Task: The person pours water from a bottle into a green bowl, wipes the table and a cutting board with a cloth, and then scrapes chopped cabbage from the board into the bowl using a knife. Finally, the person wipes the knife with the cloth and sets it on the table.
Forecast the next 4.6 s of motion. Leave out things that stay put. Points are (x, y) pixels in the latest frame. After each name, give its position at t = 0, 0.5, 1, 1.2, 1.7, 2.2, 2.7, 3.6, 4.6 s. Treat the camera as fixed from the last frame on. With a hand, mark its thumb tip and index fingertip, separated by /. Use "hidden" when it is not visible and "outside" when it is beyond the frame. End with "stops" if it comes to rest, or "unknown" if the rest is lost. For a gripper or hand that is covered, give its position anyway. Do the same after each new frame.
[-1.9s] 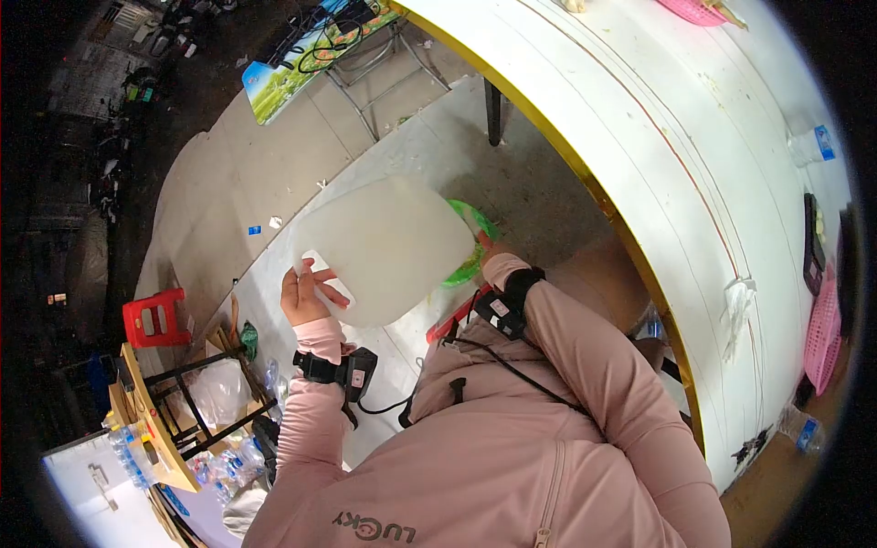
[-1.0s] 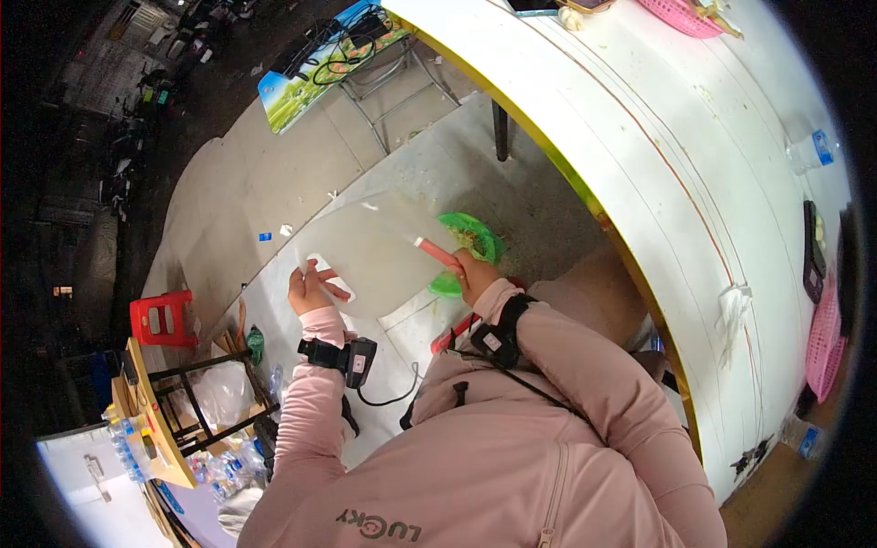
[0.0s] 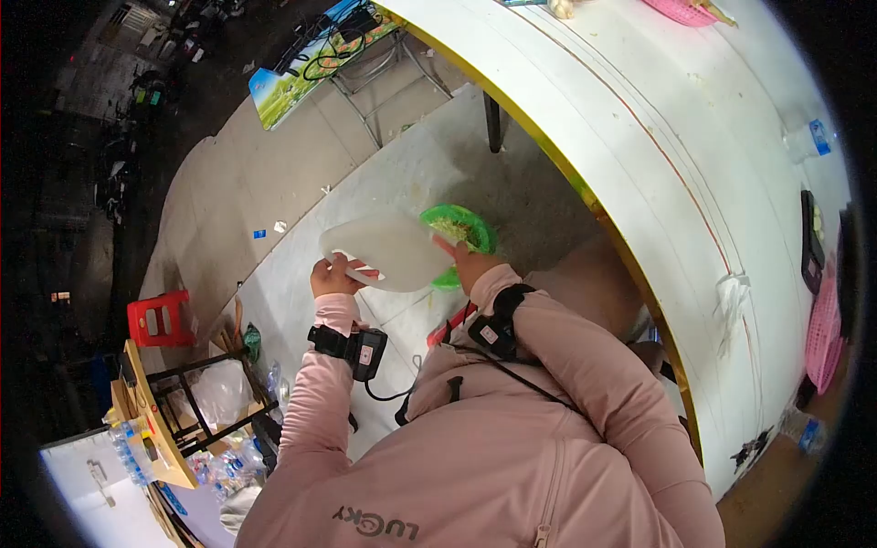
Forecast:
white plastic cutting board: (388, 251) (384, 249) (359, 235) (362, 243) (359, 228) (367, 217) (346, 209) (351, 212) (412, 229)
knife with orange-red handle: (436, 238) (399, 260) (442, 207) (402, 242) (453, 206) (399, 260) (472, 224) (480, 195) (413, 235)
left hand: (339, 252)/(344, 256) (337, 252)/(337, 252) (290, 257)/(293, 255) (309, 256)/(311, 250) (292, 248)/(298, 249) (310, 225)/(314, 229) (264, 239)/(272, 238) (275, 247)/(282, 245) (339, 245)/(345, 245)
right hand: (462, 265)/(467, 256) (439, 277)/(443, 270) (466, 246)/(468, 236) (446, 266)/(445, 260) (467, 245)/(471, 237) (435, 283)/(443, 284) (476, 247)/(484, 248) (484, 235)/(496, 236) (441, 263)/(446, 259)

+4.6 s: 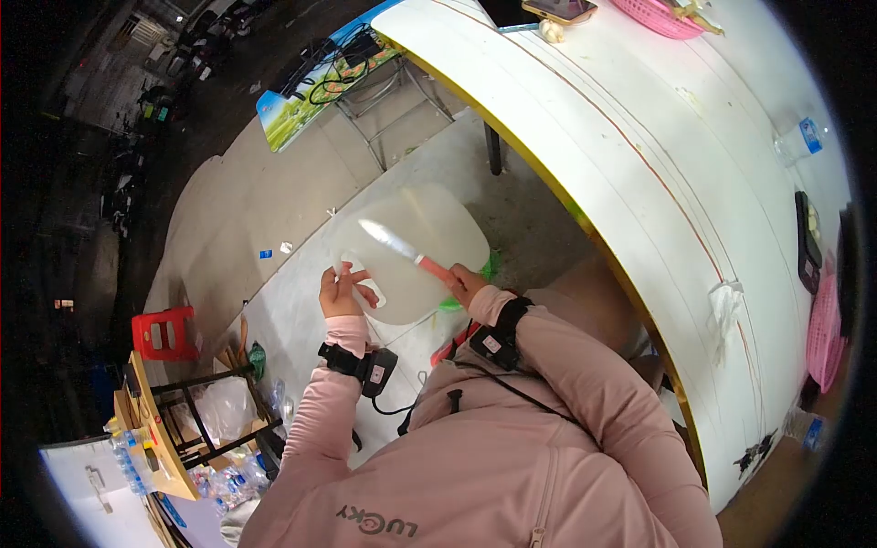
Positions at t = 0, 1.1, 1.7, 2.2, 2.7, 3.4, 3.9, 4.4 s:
white plastic cutting board: (414, 251) (392, 289) (388, 265) (295, 192) (669, 198) (663, 181) (656, 191) (656, 191)
knife with orange-red handle: (415, 256) (489, 227) (467, 238) (455, 224) (800, 301) (711, 247) (744, 231) (828, 370)
left hand: (344, 265)/(350, 266) (376, 335)/(385, 326) (338, 269)/(337, 265) (201, 314)/(208, 288) (579, 184)/(584, 179) (566, 176)/(565, 174) (644, 288)/(653, 276) (722, 341)/(742, 338)
right hand: (442, 283)/(448, 280) (483, 264)/(488, 234) (460, 254)/(469, 241) (522, 319)/(522, 299) (750, 412)/(734, 398) (711, 340)/(687, 333) (752, 332)/(726, 311) (798, 430)/(786, 417)

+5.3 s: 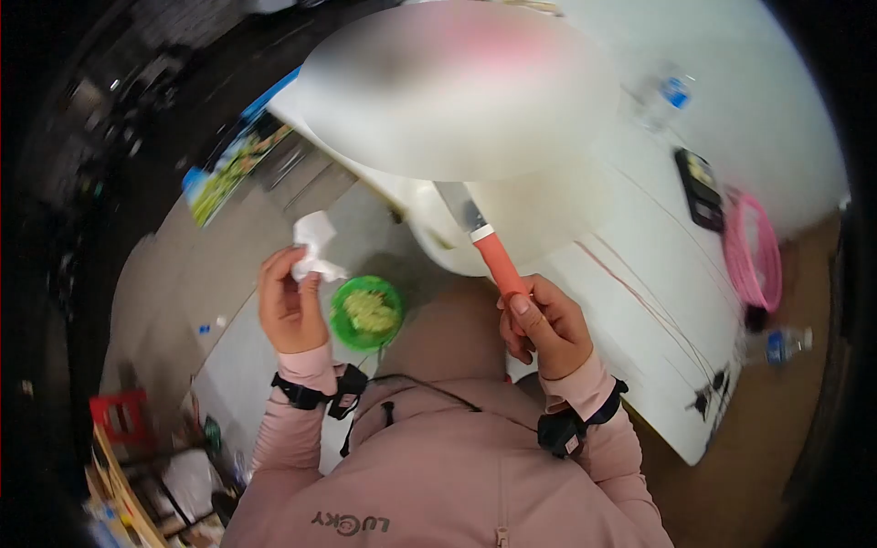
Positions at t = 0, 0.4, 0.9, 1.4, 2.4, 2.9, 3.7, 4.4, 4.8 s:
knife with orange-red handle: (478, 229) (350, 285) (361, 300) (362, 308) (359, 308) (356, 310) (358, 301) (356, 307) (356, 311)
crumpled white tissue: (315, 247) (326, 279) (333, 283) (269, 277) (287, 293) (338, 301) (291, 282) (336, 299) (309, 282)
left hand: (316, 274)/(306, 249) (315, 308)/(317, 284) (337, 318)/(344, 291) (276, 297)/(270, 276) (288, 316)/(288, 293) (338, 330)/(347, 303) (292, 314)/(294, 284) (340, 327)/(349, 299) (317, 307)/(322, 277)
right hand: (522, 297)/(507, 308) (398, 326)/(405, 328) (404, 341)/(410, 343) (406, 341)/(416, 350) (403, 343)/(407, 349) (396, 342)/(400, 347) (401, 334)/(402, 342) (399, 343)/(403, 349) (400, 343)/(403, 352)

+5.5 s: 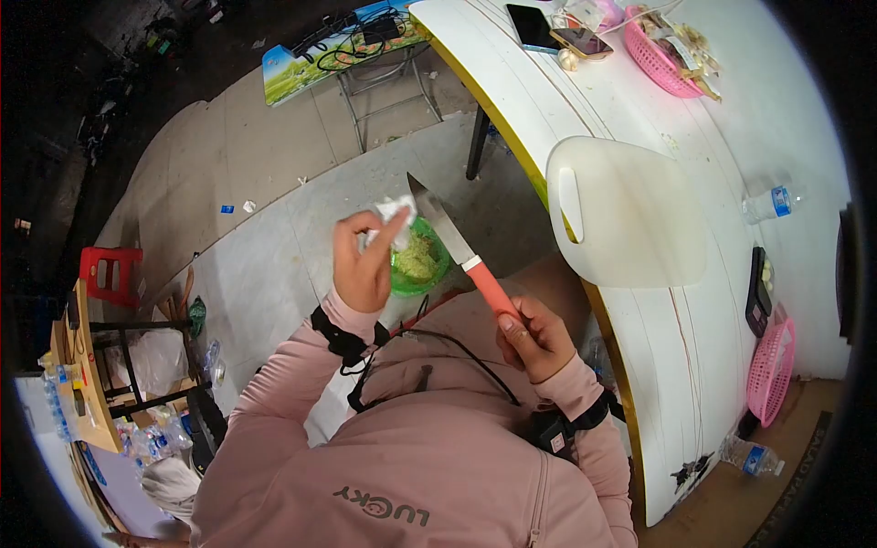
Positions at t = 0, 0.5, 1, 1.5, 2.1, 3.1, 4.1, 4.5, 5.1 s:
knife with orange-red handle: (467, 259) (473, 261) (473, 255) (478, 234) (480, 213) (477, 201) (482, 197) (490, 192) (465, 199)
crumpled white tissue: (395, 218) (453, 248) (444, 246) (439, 244) (509, 281) (496, 275) (474, 264) (458, 258) (426, 241)
left hand: (377, 246)/(404, 213) (432, 276)/(473, 259) (421, 270)/(457, 264) (414, 267)/(448, 252) (480, 301)/(521, 280) (469, 303)/(505, 288) (461, 291)/(485, 270) (446, 280)/(469, 260) (408, 265)/(432, 243)
right hand: (502, 319)/(498, 324) (506, 321)/(504, 317) (508, 310)/(508, 310) (507, 294)/(513, 292) (514, 284)/(521, 264) (503, 259)/(517, 259) (504, 255)/(520, 258) (511, 251)/(526, 255) (510, 258)/(519, 225)

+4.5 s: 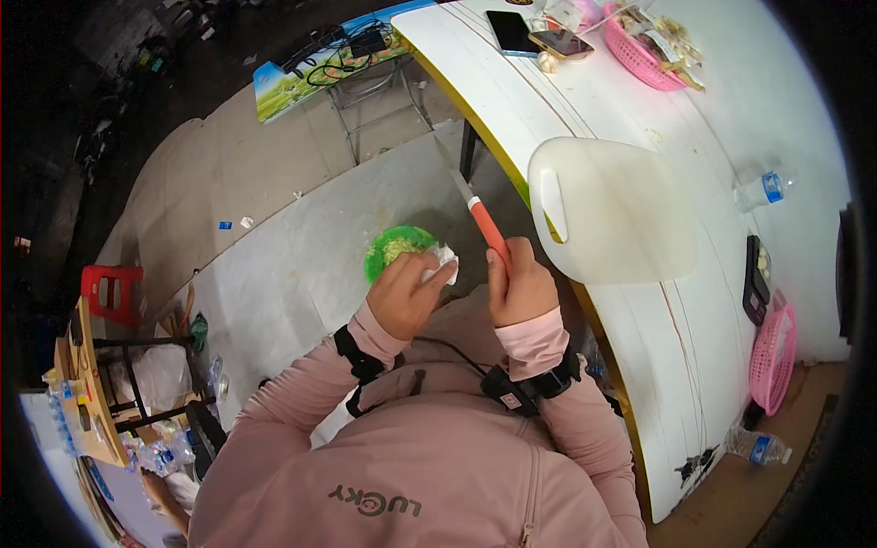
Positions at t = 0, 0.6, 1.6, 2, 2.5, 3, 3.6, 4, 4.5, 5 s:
knife with orange-red handle: (470, 197) (445, 206) (441, 242) (442, 246) (443, 254) (465, 237) (465, 240) (455, 248) (458, 248) (466, 244)
crumpled white tissue: (443, 263) (410, 248) (430, 235) (428, 232) (368, 219) (371, 222) (374, 213) (444, 227) (383, 183) (446, 228)
left hand: (432, 285)/(453, 265) (394, 272)/(415, 250) (425, 261)/(439, 229) (418, 256)/(434, 223) (365, 225)/(372, 208) (362, 228)/(366, 212) (376, 224)/(370, 213) (422, 245)/(435, 237) (371, 210)/(382, 195) (423, 260)/(437, 246)
right hand: (493, 253)/(509, 256) (492, 260)/(498, 227) (493, 290)/(492, 257) (493, 293)/(490, 260) (497, 296)/(495, 266) (512, 285)/(516, 256) (509, 285)/(512, 257) (501, 288)/(502, 259) (508, 288)/(507, 261) (513, 292)/(514, 262)

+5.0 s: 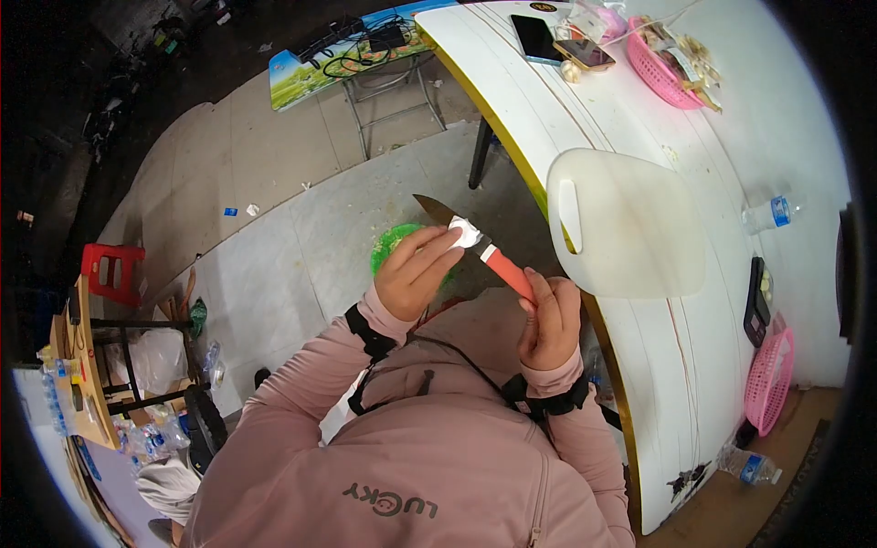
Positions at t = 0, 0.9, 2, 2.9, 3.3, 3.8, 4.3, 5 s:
white plastic cutting board: (626, 223) (626, 223) (626, 223) (600, 205) (546, 184) (527, 204) (538, 206) (559, 210)
knife with orange-red handle: (485, 249) (492, 250) (707, 355) (687, 299) (632, 276) (611, 281) (616, 294) (634, 303)
crumpled white tissue: (465, 232) (404, 219) (555, 274) (427, 197) (528, 261) (483, 253) (415, 228) (392, 242)
left hand: (439, 262)/(455, 249) (400, 225)/(402, 213) (566, 256)/(562, 266) (426, 210)/(443, 202) (490, 282)/(520, 262) (433, 258)/(457, 247) (393, 246)/(412, 232) (379, 265)/(399, 249)
right hand: (527, 300)/(532, 271) (534, 300)/(544, 273) (670, 353)/(656, 353) (636, 278)/(619, 305) (565, 261)/(556, 286) (546, 274)/(539, 307) (549, 287)/(545, 305) (572, 287)/(568, 301)

